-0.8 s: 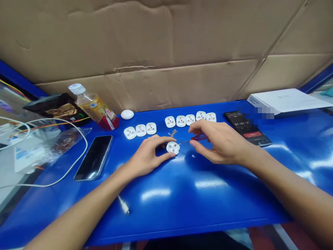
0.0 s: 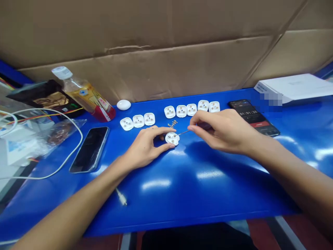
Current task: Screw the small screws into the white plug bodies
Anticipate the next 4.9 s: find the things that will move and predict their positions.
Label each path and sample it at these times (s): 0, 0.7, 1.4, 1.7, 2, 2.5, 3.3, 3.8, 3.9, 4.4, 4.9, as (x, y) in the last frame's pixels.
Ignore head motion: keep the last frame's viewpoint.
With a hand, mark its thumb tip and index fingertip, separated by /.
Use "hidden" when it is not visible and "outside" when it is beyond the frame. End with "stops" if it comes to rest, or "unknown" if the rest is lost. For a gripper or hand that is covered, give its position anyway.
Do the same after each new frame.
red-handled screwdriver: (194, 129) (193, 125) (194, 118) (196, 116) (198, 121) (193, 125) (194, 127) (195, 126) (195, 126) (193, 138) (192, 139)
small screw: hidden hidden hidden hidden hidden (166, 126) (164, 127) (160, 126) (161, 126) (172, 142) (171, 143)
left hand: (177, 145)/(177, 132) (174, 144)/(175, 133) (172, 143)/(173, 129) (172, 142)/(172, 133) (169, 131)/(169, 124) (169, 128)/(169, 125) (166, 127)/(165, 123) (169, 134)/(167, 116) (171, 140)/(169, 116) (175, 148)/(175, 131) (175, 148)/(174, 132)
right hand: (191, 127)/(192, 128) (188, 122)/(196, 123) (193, 118)/(196, 118) (194, 116)/(197, 116) (193, 121)/(200, 122) (189, 127)/(195, 129) (191, 133)/(194, 133) (193, 129)/(196, 129) (195, 128)/(198, 129) (194, 138)/(196, 143) (192, 139)/(192, 143)

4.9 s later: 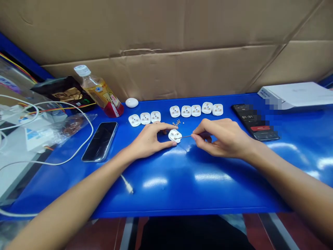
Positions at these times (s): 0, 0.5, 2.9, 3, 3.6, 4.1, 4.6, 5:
right hand: (196, 136)/(196, 139) (192, 135)/(196, 136) (196, 144)/(197, 148) (197, 143)/(199, 148) (195, 141)/(194, 145) (192, 140)/(191, 139) (193, 135)/(190, 131) (194, 137)/(188, 130)

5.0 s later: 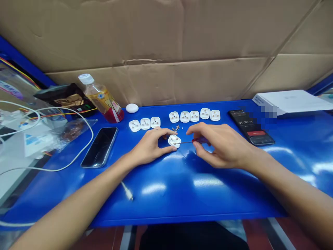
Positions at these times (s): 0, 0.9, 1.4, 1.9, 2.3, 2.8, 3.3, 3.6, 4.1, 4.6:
red-handled screwdriver: (194, 142) (194, 141) (195, 143) (195, 142) (195, 142) (194, 143) (192, 141) (192, 143) (203, 127) (202, 133)
white plug body: (174, 142) (174, 141) (175, 141) (176, 141) (175, 142) (175, 142) (174, 143) (173, 143) (170, 139) (165, 128)
left hand: (178, 148)/(178, 135) (178, 148)/(177, 136) (179, 148)/(178, 136) (179, 148)/(178, 136) (179, 148)/(178, 136) (180, 149)/(177, 138) (181, 149)/(176, 138) (180, 150)/(174, 139) (176, 146)/(176, 123) (166, 132)/(170, 122)
right hand: (194, 142)/(188, 136) (192, 142)/(190, 136) (193, 141)/(190, 135) (192, 144)/(188, 137) (193, 141)/(188, 134) (192, 140)/(190, 136) (189, 141)/(190, 138) (192, 143)/(193, 145) (201, 128)/(202, 129) (202, 134)/(200, 135)

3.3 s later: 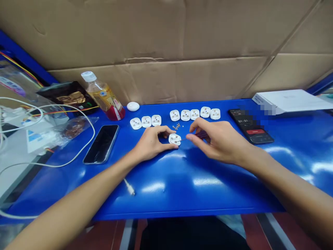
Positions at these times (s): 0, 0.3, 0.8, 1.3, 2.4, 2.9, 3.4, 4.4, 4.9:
red-handled screwdriver: (193, 138) (193, 139) (204, 124) (203, 131) (202, 126) (200, 125) (200, 127) (203, 127) (207, 127)
white plug body: (175, 140) (174, 140) (172, 136) (167, 125) (167, 118) stops
white plug body: (175, 115) (175, 115) (175, 115) (175, 115) (178, 109) (179, 142) stops
left hand: (182, 146)/(177, 135) (181, 147)/(175, 137) (177, 143)/(177, 121) (167, 130)/(171, 120) (180, 109)/(180, 109) (179, 137)/(176, 135) (178, 128)/(178, 120) (180, 126)/(179, 124) (180, 129)/(182, 128)
right hand: (190, 137)/(191, 135) (193, 140)/(193, 142) (202, 125)/(203, 126) (202, 131)/(200, 132) (201, 128)/(200, 130) (199, 127)/(197, 127) (201, 130)/(195, 129) (204, 129)/(197, 130) (206, 126)/(202, 126)

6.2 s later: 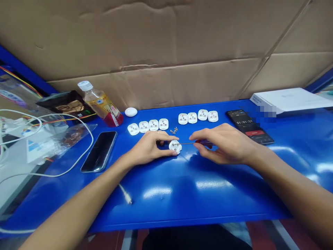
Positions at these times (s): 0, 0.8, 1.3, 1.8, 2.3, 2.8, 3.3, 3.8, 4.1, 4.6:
right hand: (196, 144)/(188, 140) (194, 142)/(189, 134) (195, 141)/(188, 134) (194, 140)/(191, 136) (194, 140)/(192, 137) (194, 137)/(193, 134) stops

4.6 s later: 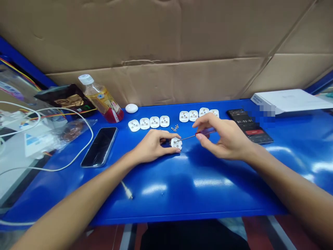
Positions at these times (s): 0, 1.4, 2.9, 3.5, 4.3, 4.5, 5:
red-handled screwdriver: (197, 135) (195, 135) (196, 127) (198, 131) (199, 134) (198, 136) (196, 142)
small screw: hidden hidden hidden (174, 130) (176, 134) (175, 136) (175, 144)
left hand: (183, 152)/(182, 141) (183, 149)/(182, 143) (177, 148)/(178, 133) (175, 133)/(176, 129) (175, 136)/(178, 135) (177, 142)/(179, 130) (175, 149)/(176, 138)
right hand: (197, 136)/(194, 130) (193, 133)/(200, 137) (194, 129)/(195, 130) (197, 133)/(199, 134) (200, 139)/(197, 138) (200, 141)/(197, 141) (200, 146)/(198, 148)

